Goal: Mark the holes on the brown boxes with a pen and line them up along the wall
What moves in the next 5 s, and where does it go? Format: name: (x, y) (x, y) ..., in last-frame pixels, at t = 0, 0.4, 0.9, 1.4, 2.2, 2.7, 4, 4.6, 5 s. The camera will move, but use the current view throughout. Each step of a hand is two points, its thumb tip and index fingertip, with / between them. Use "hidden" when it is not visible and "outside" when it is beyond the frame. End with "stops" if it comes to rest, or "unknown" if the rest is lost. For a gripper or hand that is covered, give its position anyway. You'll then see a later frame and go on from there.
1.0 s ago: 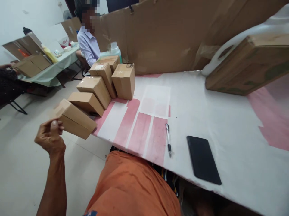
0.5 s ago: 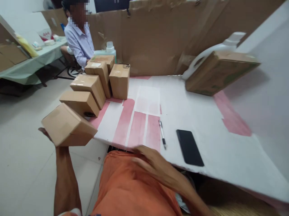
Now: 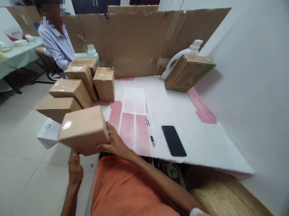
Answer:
plain brown cardboard box with corner hole: (85, 130) (131, 121) (135, 119) (136, 124) (151, 167) (149, 176) (153, 170) (146, 165) (147, 167)
clear pen with black grip: (150, 131) (150, 131) (150, 131) (150, 131) (150, 131) (150, 131) (211, 156) (154, 119) (155, 121)
left hand: (76, 148)/(84, 139) (109, 129)/(113, 127) (116, 129)/(119, 115) (124, 135)/(112, 113) (145, 151)/(145, 134) (134, 150)/(139, 140) (149, 157)/(149, 136) (140, 151)/(138, 132) (143, 149)/(137, 130)
right hand: (94, 149)/(104, 122) (147, 122)/(136, 121) (147, 125)/(142, 125) (162, 122)/(150, 135) (150, 155)/(154, 131) (137, 148)/(138, 139) (166, 153)/(161, 153) (154, 126)/(156, 126) (170, 144)/(179, 141)

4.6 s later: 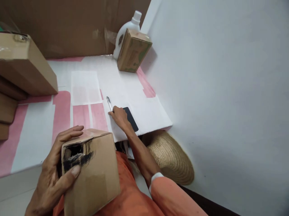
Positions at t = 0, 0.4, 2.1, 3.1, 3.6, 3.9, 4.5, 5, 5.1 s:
plain brown cardboard box with corner hole: (90, 174) (91, 175) (87, 174) (79, 134) (77, 119) (74, 113) (141, 60) (137, 63) (137, 63)
black smartphone: (131, 119) (127, 119) (138, 124) (126, 115) stops
left hand: (81, 160)/(80, 134) (81, 159)/(78, 132) (68, 160)/(71, 130) unknown
right hand: (109, 113)/(112, 112) (125, 125)/(132, 120) (148, 122)/(124, 127) (111, 162)/(107, 128) (101, 109)/(100, 98) (105, 88)/(95, 88) (155, 59)/(143, 65) (135, 72)/(133, 78) (114, 72)/(113, 78)

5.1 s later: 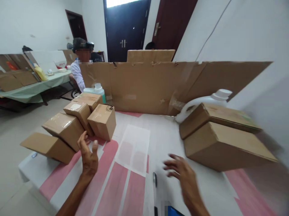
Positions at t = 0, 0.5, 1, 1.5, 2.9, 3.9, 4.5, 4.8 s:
taped brown cardboard box with torn corner: (103, 122) (103, 122) (102, 191) (96, 197) outside outside outside outside
clear pen with black grip: (155, 193) (155, 193) (155, 193) (155, 193) (155, 193) (153, 193) outside outside
left hand: (97, 139)/(89, 131) (94, 132)/(92, 128) (79, 178)/(78, 152) (79, 174)/(80, 175) outside outside outside outside
right hand: (173, 157)/(169, 156) (112, 115)/(112, 116) (117, 172)/(114, 165) outside/(114, 186) outside/(109, 213) (142, 211)/(148, 207) outside outside

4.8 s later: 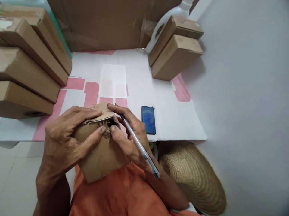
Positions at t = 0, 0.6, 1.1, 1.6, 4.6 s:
taped brown cardboard box with torn corner: (103, 146) (100, 145) (98, 147) (98, 148) (91, 153)
clear pen with black grip: (138, 142) (157, 143) (158, 157) (158, 175) (128, 107)
black smartphone: (149, 119) (149, 119) (149, 119) (149, 119) (131, 153)
left hand: (104, 125)/(102, 113) (103, 125)/(101, 115) (110, 141)/(101, 116) (108, 136)/(101, 118) (92, 121)/(96, 115)
right hand: (108, 127)/(107, 108) (137, 118)/(131, 102) (119, 143)/(118, 134) (111, 144)/(104, 143) (157, 140)/(108, 159)

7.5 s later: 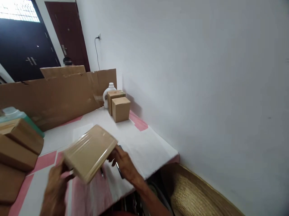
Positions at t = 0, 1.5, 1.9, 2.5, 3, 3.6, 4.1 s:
taped brown cardboard box with torn corner: (90, 153) (125, 118) stops
flat brown box with black-ringed hole: outside outside outside (60, 182) (71, 177) (71, 208) outside
left hand: (77, 158)/(79, 147) outside outside outside/(39, 211) (60, 200)/(47, 186) (56, 203)/(57, 200) (55, 212)/(43, 202)
right hand: (111, 150)/(105, 150) (43, 175)/(45, 177) outside/(15, 195) (80, 160)/(75, 168) (79, 163)/(80, 153) (77, 182)/(81, 166) (58, 200)/(68, 182)

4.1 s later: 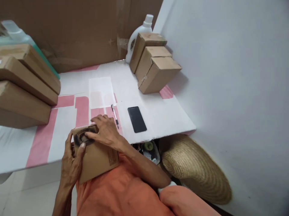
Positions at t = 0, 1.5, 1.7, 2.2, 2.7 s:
flat brown box with black-ringed hole: (96, 153) (108, 150) (107, 150) (104, 150) (103, 150)
clear pen with black grip: (115, 116) (112, 136) (118, 135) (121, 107) (118, 115)
left hand: (82, 141)/(70, 132) (104, 144)/(87, 124) (103, 145)/(86, 125) (100, 143)/(80, 127) (99, 143)/(82, 130)
right hand: (83, 134)/(90, 124) (98, 141)/(97, 142) (104, 141)/(105, 144) (120, 116)/(121, 116) (133, 122)/(139, 118)

